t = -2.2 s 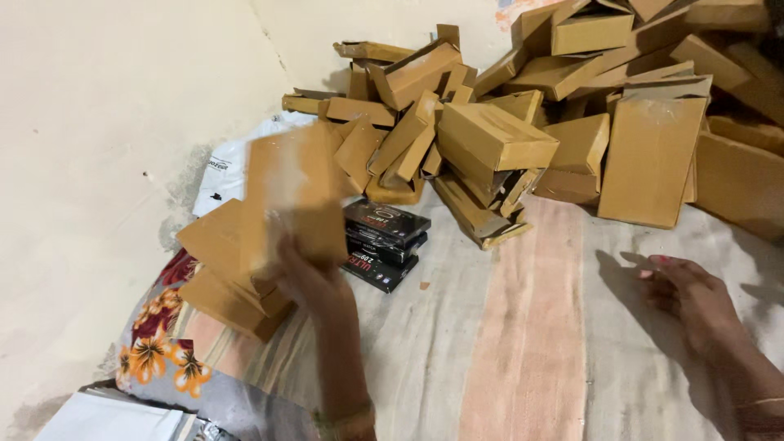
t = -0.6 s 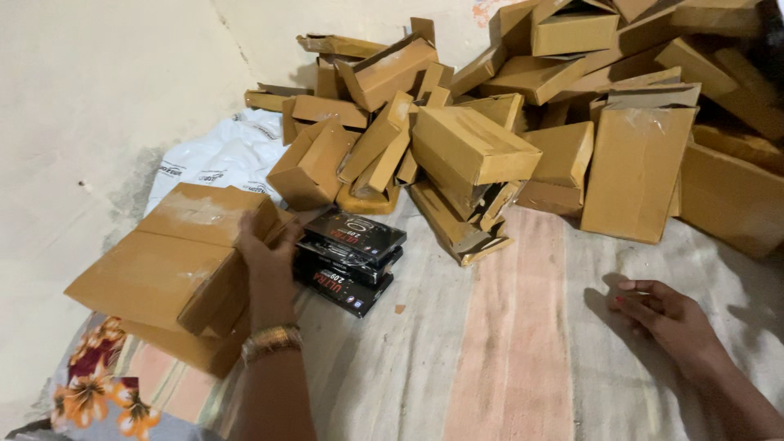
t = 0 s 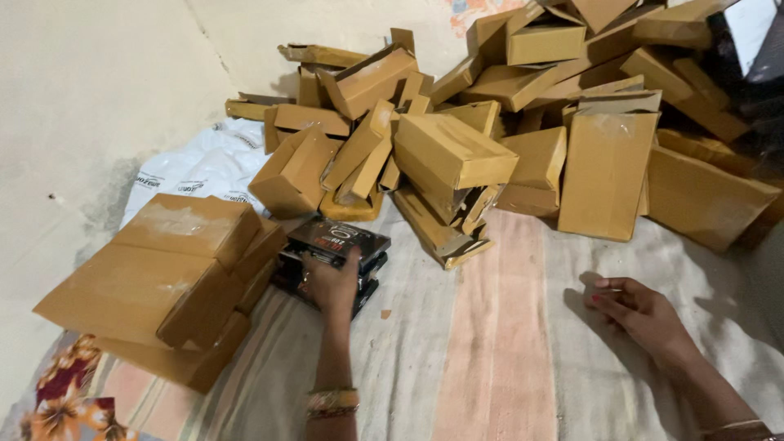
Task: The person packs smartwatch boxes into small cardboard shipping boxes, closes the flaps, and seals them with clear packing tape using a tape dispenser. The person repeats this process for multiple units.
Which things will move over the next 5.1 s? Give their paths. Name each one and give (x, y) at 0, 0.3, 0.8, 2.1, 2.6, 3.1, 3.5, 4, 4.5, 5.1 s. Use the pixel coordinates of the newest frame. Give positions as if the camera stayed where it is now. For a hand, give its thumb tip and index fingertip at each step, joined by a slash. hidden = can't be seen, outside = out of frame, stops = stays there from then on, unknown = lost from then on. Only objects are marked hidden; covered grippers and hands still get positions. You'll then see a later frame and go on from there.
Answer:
black Ultra smartwatch box: (338, 241) (339, 240) (338, 229) (628, 251) (778, 45) hidden hidden hidden hidden hidden
black Ultra smartwatch box: (337, 266) (337, 266) (337, 266) (337, 266) (332, 258) (337, 247) (344, 244) (363, 241) (552, 272) (567, 255)
left hand: (357, 251)/(311, 250) (396, 257)/(332, 240) (369, 214)/(340, 241) (410, 245)/(405, 242) (387, 267)/(332, 257) (367, 259)/(307, 253) (330, 253)/(325, 261) (371, 241)/(367, 251) (540, 295)/(544, 284) (548, 258)/(543, 242)
right hand: (605, 300)/(599, 290) (599, 300)/(593, 291) (595, 301)/(592, 295) (677, 286)/(592, 266) (740, 138)/outside (726, 148)/(769, 124) (592, 247)/(596, 238) (557, 285)/(551, 268) (548, 306)/(544, 259) (572, 280)/(553, 239)

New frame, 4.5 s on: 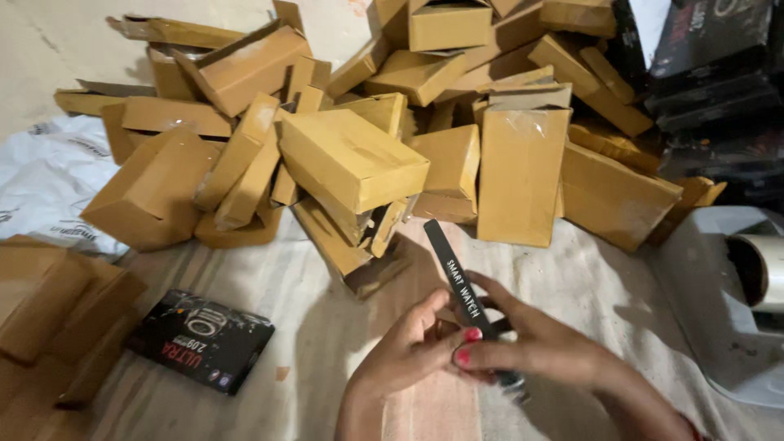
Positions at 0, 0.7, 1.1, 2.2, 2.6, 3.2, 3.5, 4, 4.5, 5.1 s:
black Ultra smartwatch box: (472, 306) (487, 283) (495, 300) (482, 278) (491, 291) (490, 301) (494, 301) (490, 308) (499, 303) (504, 312)
left hand: (461, 333)/(466, 312) (468, 284)/(463, 256) (469, 295)/(466, 270) (464, 284)/(460, 254) (468, 286)/(469, 261) (464, 298)/(449, 260) (459, 301)/(460, 263) (468, 290)/(468, 271) (472, 287)/(472, 276) (464, 282)/(487, 296)
right hand: (469, 352)/(466, 279) (494, 316)/(474, 255) (508, 350)/(475, 253) (487, 310)/(480, 267) (493, 326)/(486, 267) (497, 334)/(481, 271) (502, 328)/(487, 271) (509, 336)/(485, 275) (520, 312)/(490, 282) (544, 289)/(518, 289)

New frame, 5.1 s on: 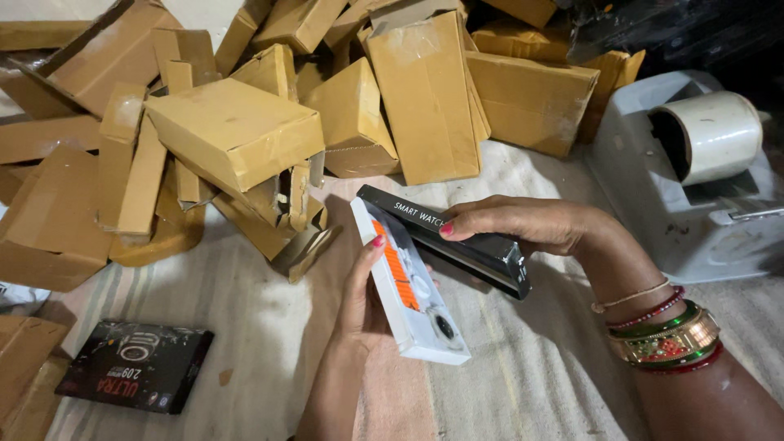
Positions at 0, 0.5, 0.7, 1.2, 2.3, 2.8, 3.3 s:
black Ultra smartwatch box: (423, 260) (424, 265) (425, 267) (426, 268) (369, 258) (428, 259) (443, 237)
left hand: (374, 240)/(411, 245) (356, 240)/(411, 245) (351, 242)/(413, 249) (354, 243)/(410, 244) (340, 240)/(388, 233) (389, 243)/(412, 253) (445, 295)/(443, 282)
right hand: (445, 227)/(438, 231) (477, 213)/(466, 221) (485, 210)/(469, 231) (488, 208)/(470, 229) (381, 364)/(396, 239) (431, 234)/(432, 214) (453, 191)/(448, 186)

